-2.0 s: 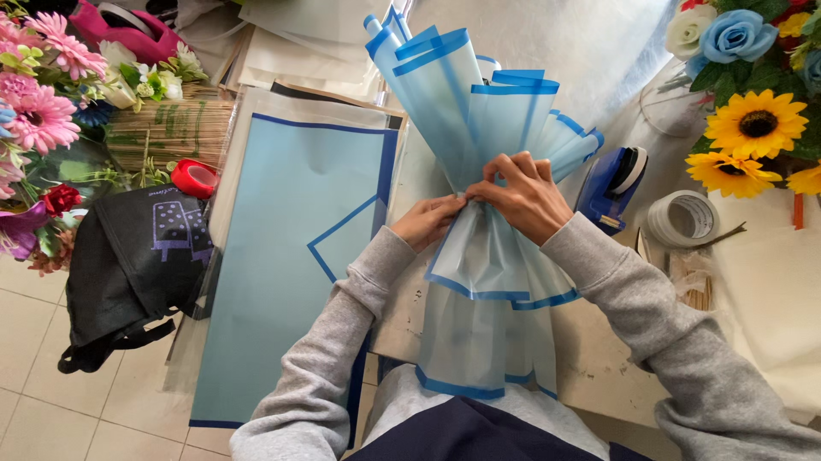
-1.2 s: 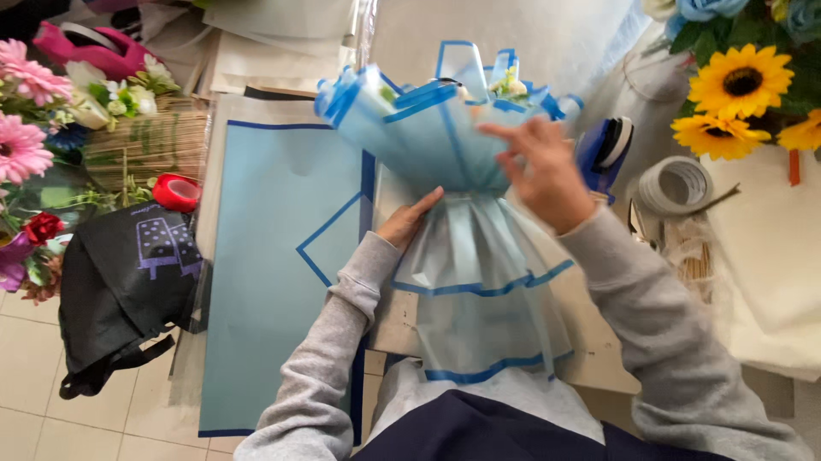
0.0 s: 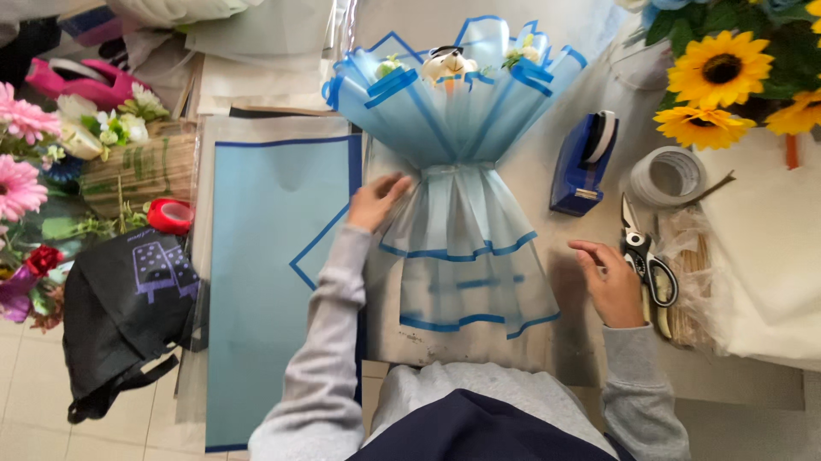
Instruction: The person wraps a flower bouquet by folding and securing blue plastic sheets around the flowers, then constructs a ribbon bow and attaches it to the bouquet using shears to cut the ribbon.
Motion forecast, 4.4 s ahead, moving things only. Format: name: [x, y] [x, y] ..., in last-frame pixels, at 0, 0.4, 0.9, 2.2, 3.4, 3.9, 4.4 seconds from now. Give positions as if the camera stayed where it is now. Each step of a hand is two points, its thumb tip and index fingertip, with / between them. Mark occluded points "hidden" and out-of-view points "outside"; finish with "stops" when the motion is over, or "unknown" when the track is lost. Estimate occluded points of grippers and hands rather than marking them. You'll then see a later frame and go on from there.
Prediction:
small translucent blue-edged plastic sheet: [331, 259] [325, 259] [307, 270] [570, 280] [576, 299] [574, 305] [581, 310]
left hand: [412, 180]/[403, 177] [325, 258]/[308, 252] [305, 269]/[279, 266] [511, 277]/[474, 242] [560, 281]/[551, 276] [553, 285]/[554, 278] [561, 293]/[563, 295]
right hand: [578, 252]/[569, 243] [591, 251]/[581, 244] [569, 249]/[556, 242] [587, 268]/[587, 252] [571, 282]/[571, 270] [559, 291]/[563, 284] [564, 298]/[568, 291]

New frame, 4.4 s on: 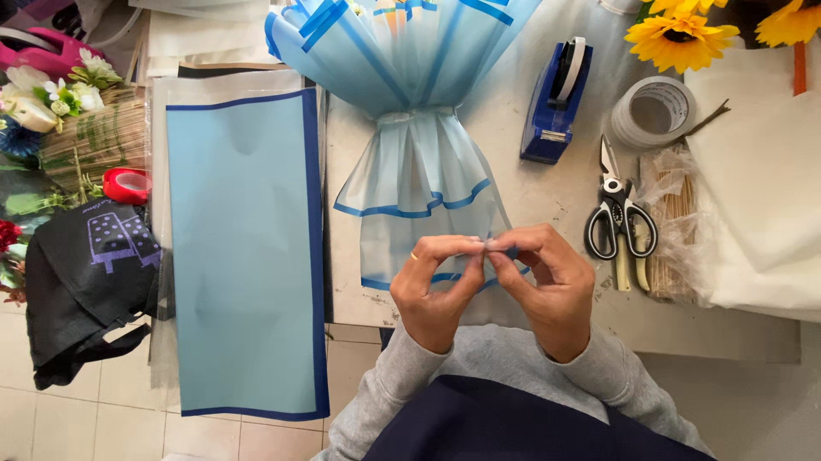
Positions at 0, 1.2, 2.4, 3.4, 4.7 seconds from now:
small translucent blue-edged plastic sheet: [488, 261] [487, 269] [490, 271] [465, 220] [493, 260]
left hand: [481, 246]/[479, 247] [485, 261]/[442, 212] [495, 257]/[468, 209] [421, 168]/[417, 172] [498, 247]/[473, 258]
right hand: [489, 252]/[492, 244] [494, 263]/[502, 248] [494, 256]/[517, 211] [519, 235]/[525, 238] [492, 243]/[490, 234]

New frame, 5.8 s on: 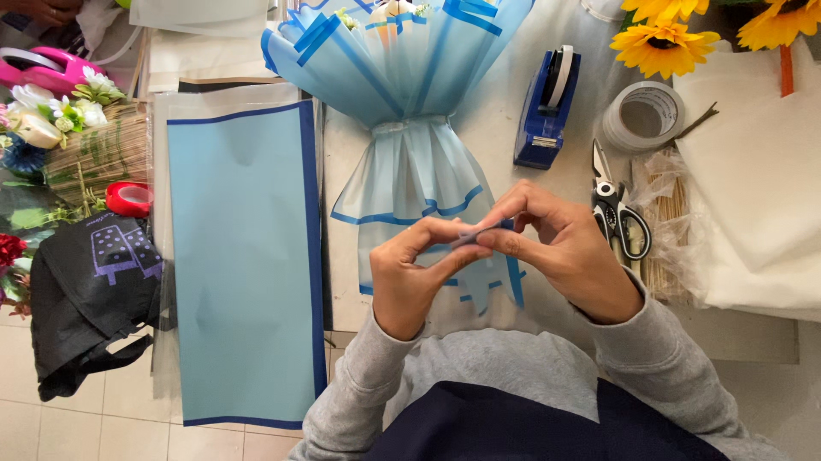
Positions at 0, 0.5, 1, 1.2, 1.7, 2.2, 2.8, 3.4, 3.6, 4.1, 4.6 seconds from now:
small translucent blue-edged plastic sheet: [488, 266] [489, 275] [488, 265] [489, 276] [467, 233] [455, 229] [468, 241] [479, 269] [476, 284] [483, 291] [487, 288]
left hand: [486, 251]/[472, 235] [483, 250]/[477, 239] [498, 248]/[485, 238] [489, 239]/[475, 237] [450, 184]/[441, 194] [438, 182]/[426, 191] [463, 191]/[447, 191] [479, 226]/[473, 218] [481, 239]/[474, 236] [486, 255]/[479, 246] [480, 252]/[476, 239]
right hand: [483, 234]/[478, 232] [489, 240]/[486, 240] [487, 237]/[494, 232] [489, 229]/[497, 225] [542, 140]/[549, 133] [543, 144]/[552, 153] [536, 173]/[546, 169] [507, 242]/[562, 127] [489, 242]/[532, 146] [498, 239]/[529, 121] [488, 244]/[519, 115]

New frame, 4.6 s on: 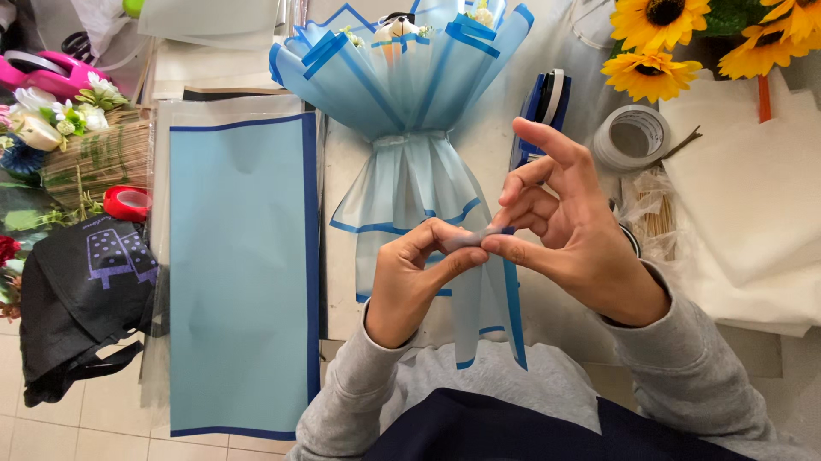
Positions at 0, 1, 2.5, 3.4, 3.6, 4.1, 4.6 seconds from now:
small translucent blue-edged plastic sheet: [488, 292] [488, 322] [485, 288] [451, 183] stops
left hand: [481, 258]/[477, 245] [484, 252]/[457, 270] [486, 243]/[475, 245] [441, 124]/[436, 122] [437, 136]/[431, 134] [430, 134]/[422, 134] [429, 135]/[417, 138]
right hand: [490, 249]/[520, 128] [489, 253]/[505, 212] [482, 230]/[476, 223] [440, 128]/[440, 117] [436, 140]/[440, 132] [434, 138]/[441, 130] [437, 134]/[460, 125]

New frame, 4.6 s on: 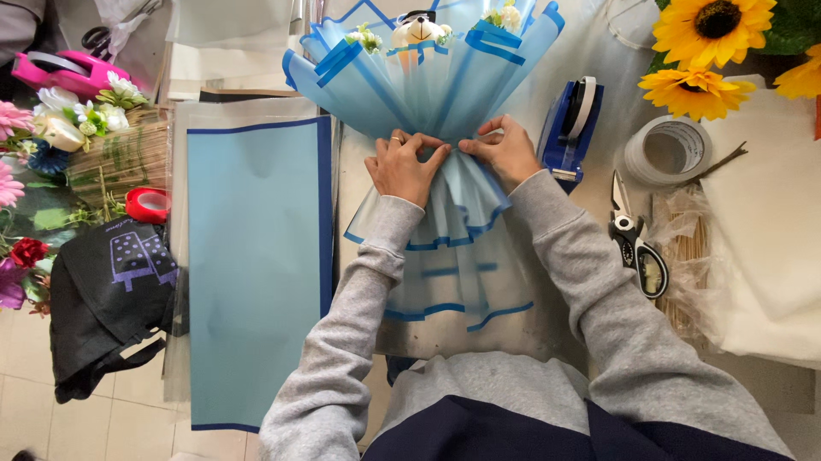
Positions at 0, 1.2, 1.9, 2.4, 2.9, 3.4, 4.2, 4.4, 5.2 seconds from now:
left hand: [448, 146]/[435, 149] [455, 147]/[437, 152] [459, 150]/[456, 154] [456, 160]/[462, 150] [454, 160]/[463, 145] stops

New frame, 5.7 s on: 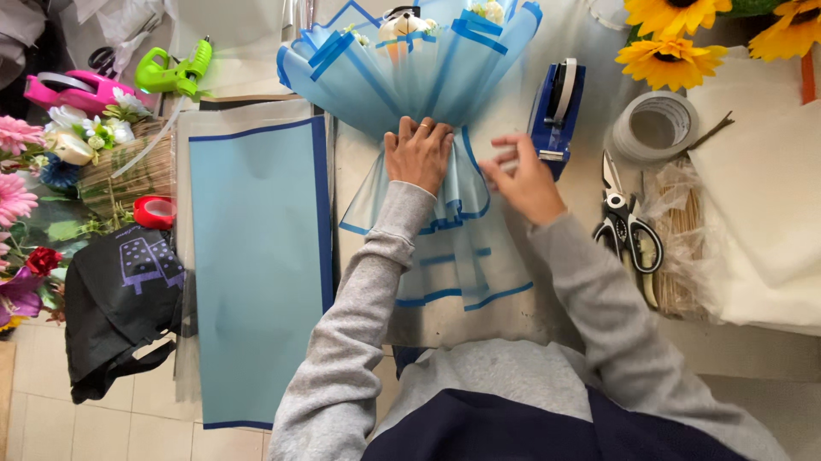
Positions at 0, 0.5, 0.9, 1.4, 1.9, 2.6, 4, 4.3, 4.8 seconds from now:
left hand: [452, 135]/[446, 135] [465, 137]/[449, 133] [468, 143]/[446, 134] stops
right hand: [481, 163]/[493, 143] [492, 203]/[516, 192] [481, 218]/[504, 196] [465, 220]/[470, 216] [485, 145]/[490, 138] [454, 131]/[455, 134] [551, 171]/[558, 177] [552, 182]/[564, 185] [484, 129]/[487, 82]

